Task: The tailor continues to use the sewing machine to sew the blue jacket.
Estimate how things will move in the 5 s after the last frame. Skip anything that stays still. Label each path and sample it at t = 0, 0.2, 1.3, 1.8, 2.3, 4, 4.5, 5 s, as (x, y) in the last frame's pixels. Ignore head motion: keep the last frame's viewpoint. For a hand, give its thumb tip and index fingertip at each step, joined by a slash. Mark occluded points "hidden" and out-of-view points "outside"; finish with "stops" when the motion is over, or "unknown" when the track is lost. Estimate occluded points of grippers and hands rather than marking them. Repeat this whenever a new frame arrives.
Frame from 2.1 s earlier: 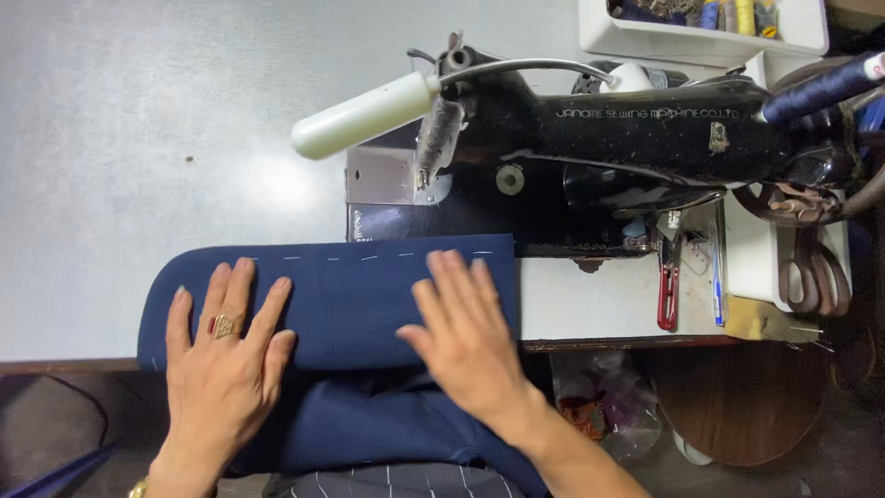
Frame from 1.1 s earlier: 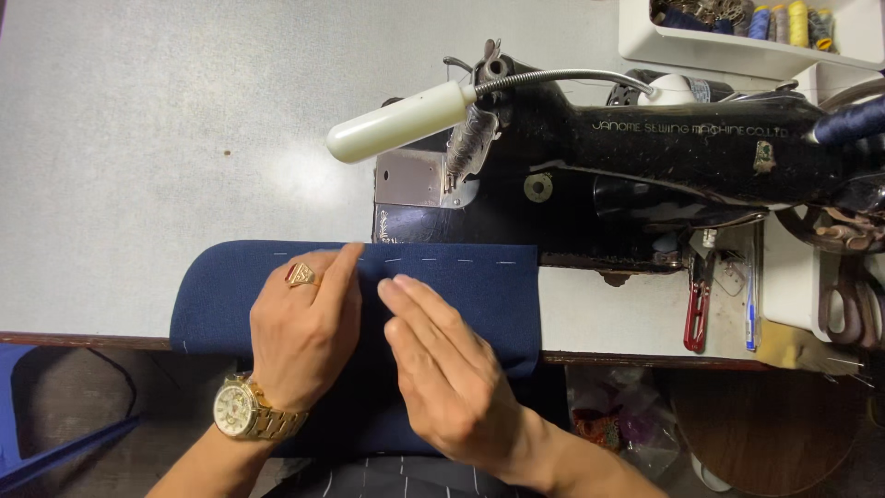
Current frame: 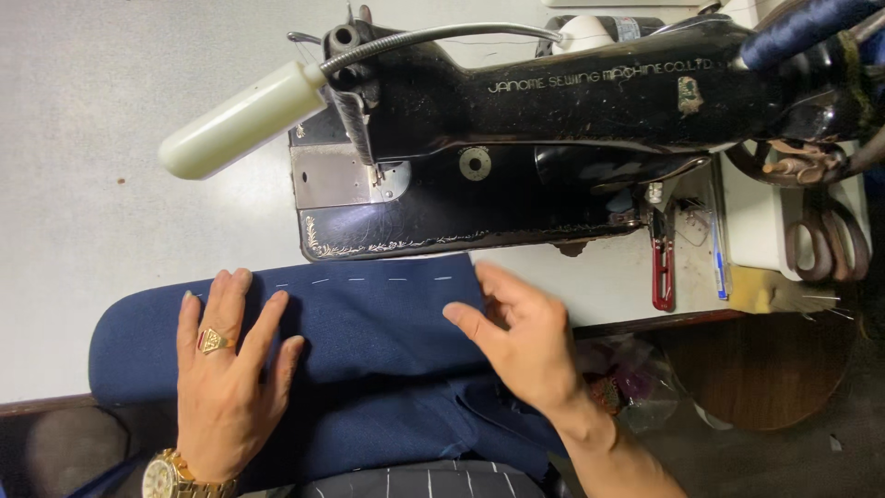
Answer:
navy blue lined jacket: (339, 367) (317, 359) (312, 370) (327, 376) (313, 372) (301, 388) stops
left hand: (296, 343)/(285, 303) (334, 417)/(297, 431) unknown
right hand: (448, 317)/(450, 303) (440, 354)/(433, 358) (477, 298)/(486, 267) (468, 292)/(491, 248) (493, 253)/(504, 221) outside unknown

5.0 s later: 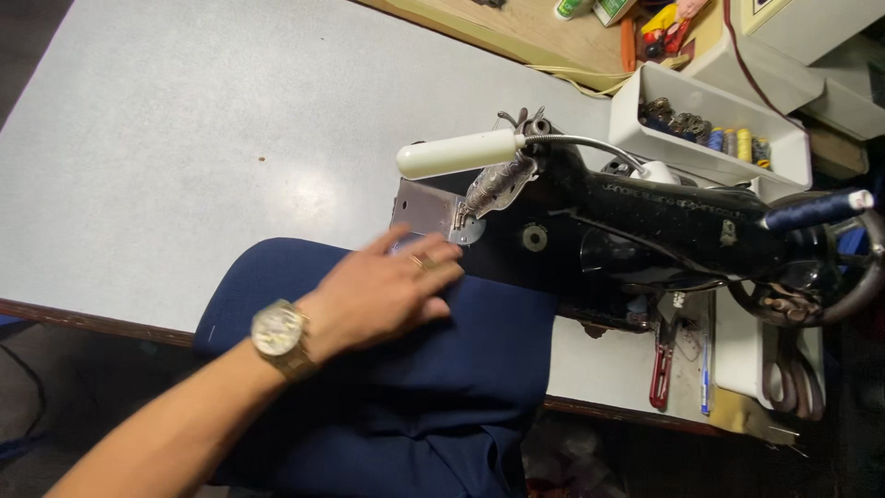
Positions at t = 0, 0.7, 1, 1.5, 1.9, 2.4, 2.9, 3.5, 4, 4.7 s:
navy blue lined jacket: (387, 367) (407, 365) (388, 362) (393, 365) (382, 337) (373, 363) (396, 367) (400, 385) (357, 367) (382, 369)
left hand: (438, 296)/(446, 256) (386, 303)/(408, 252) (285, 322)/(270, 255) (273, 342)/(284, 298) (453, 392)/(479, 352) (447, 412)/(477, 366) (448, 411)/(479, 367) (385, 366)/(394, 337) (295, 288)/(294, 248) (348, 311)/(353, 274)
right hand: outside/(701, 495) (439, 339)/(445, 311) (509, 352)/(535, 319) (508, 395)/(509, 386) (476, 368)/(480, 352) (571, 383)/(592, 367) (513, 383)/(524, 369) (455, 382)/(479, 349) (403, 390)/(416, 369) (592, 395)/(604, 381)

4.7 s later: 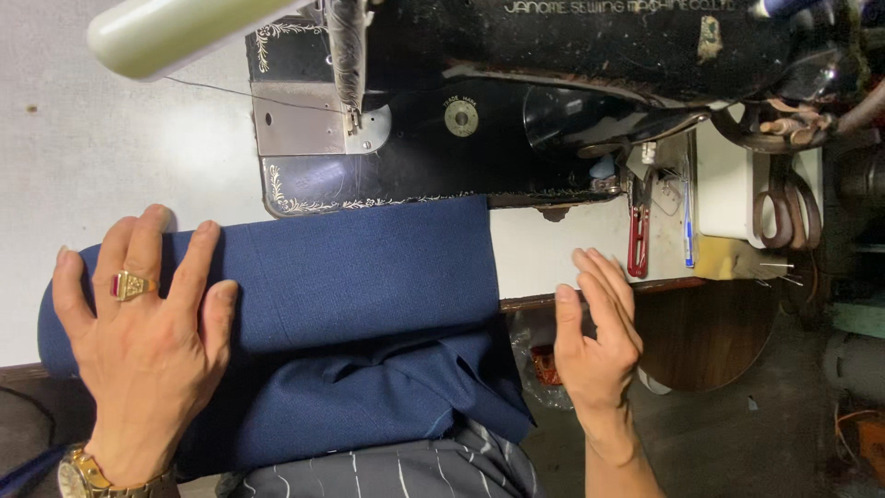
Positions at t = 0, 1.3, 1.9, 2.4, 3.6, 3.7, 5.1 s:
navy blue lined jacket: (304, 332) (361, 312) (73, 289) outside (161, 167) stops
left hand: (227, 283)/(213, 235) (183, 484)/(163, 420) unknown
right hand: (555, 294)/(566, 275) (442, 378)/(433, 357) outside outside (435, 303)/(438, 286) (468, 303)/(464, 290) (758, 273)/(763, 268)

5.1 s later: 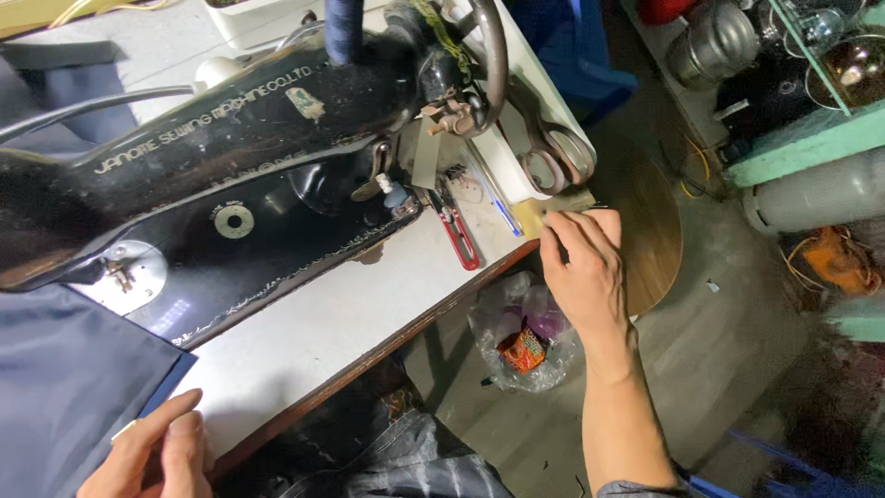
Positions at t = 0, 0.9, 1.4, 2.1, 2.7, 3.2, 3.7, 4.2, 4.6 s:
length of dark sewing thread: hidden hidden hidden hidden (141, 275) (174, 353) outside outside outside
left hand: (185, 420)/(199, 401) (82, 485)/(77, 467) outside/(39, 487) outside/(38, 485) (40, 481)/(55, 465) (78, 447)/(106, 432) outside outside outside
right hand: (548, 230)/(546, 225) (128, 320)/(119, 281) (151, 335)/(138, 311) (101, 336)/(87, 312) (110, 299)/(111, 262) (198, 406)/(182, 357) (262, 375)/(256, 360) outside outside

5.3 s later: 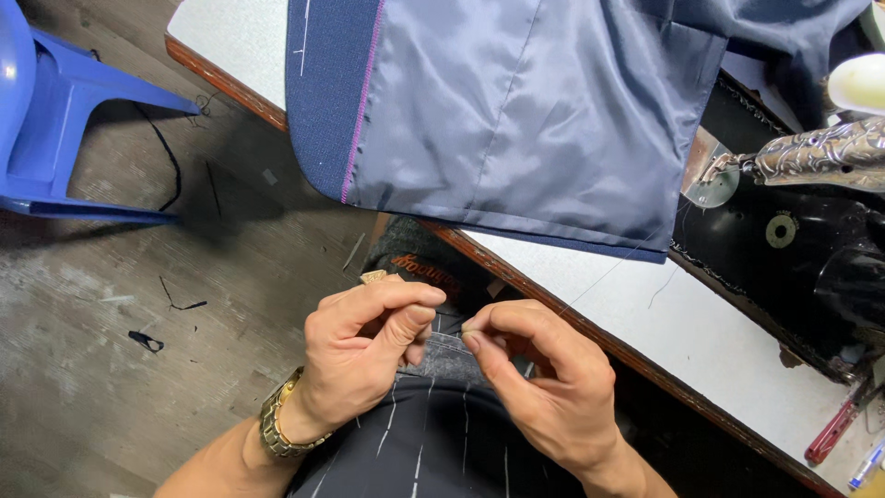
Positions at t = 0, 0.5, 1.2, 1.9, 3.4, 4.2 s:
hand sewing needle: (440, 313) (375, 294) (424, 320) (440, 314) (444, 314) (450, 315)
length of dark sewing thread: (456, 333) (410, 334) (424, 316) (440, 314) (444, 314) (450, 315)
left hand: (427, 314)/(441, 306) (361, 312)/(386, 284) (419, 343)/(415, 330) (440, 336)/(436, 325) (445, 336)/(441, 327) (449, 340)/(446, 332)
right hand: (469, 349)/(476, 337) (422, 344)/(433, 322) (442, 317)/(458, 287) (455, 317)/(470, 291) (461, 318)/(474, 289) (472, 323)/(483, 283)

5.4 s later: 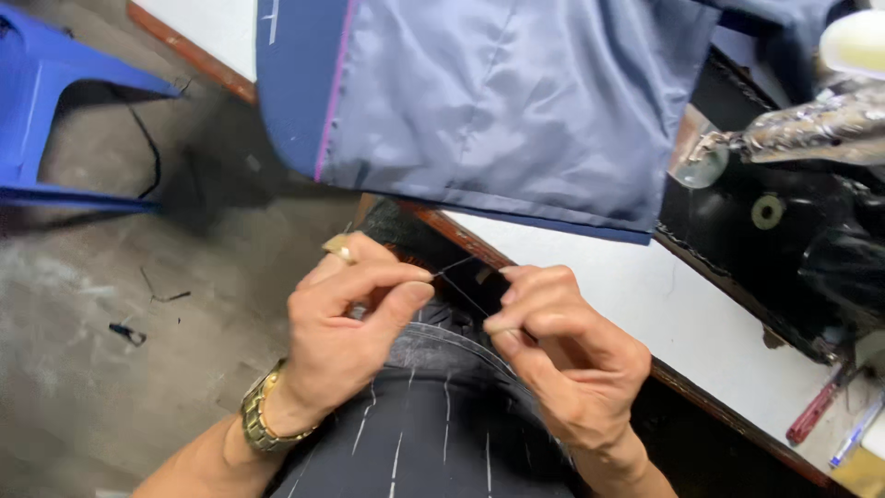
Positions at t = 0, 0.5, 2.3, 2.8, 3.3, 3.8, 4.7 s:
red-handled thread snips: (819, 404) (819, 404) (718, 272) (831, 406) stops
hand sewing needle: (437, 275) (582, 250) hidden hidden hidden hidden (540, 284)
length of dark sewing thread: (462, 290) (675, 333) hidden (309, 213) (320, 211) (330, 210) (563, 273)
left hand: (432, 290)/(432, 287) (568, 253)/(554, 268) unknown
right hand: (501, 343)/(521, 342) (752, 434)/(764, 446) (693, 300)/(722, 292) (790, 396)/(763, 386) (425, 493)/(561, 395) (573, 285)/(586, 282) (616, 282)/(611, 273)

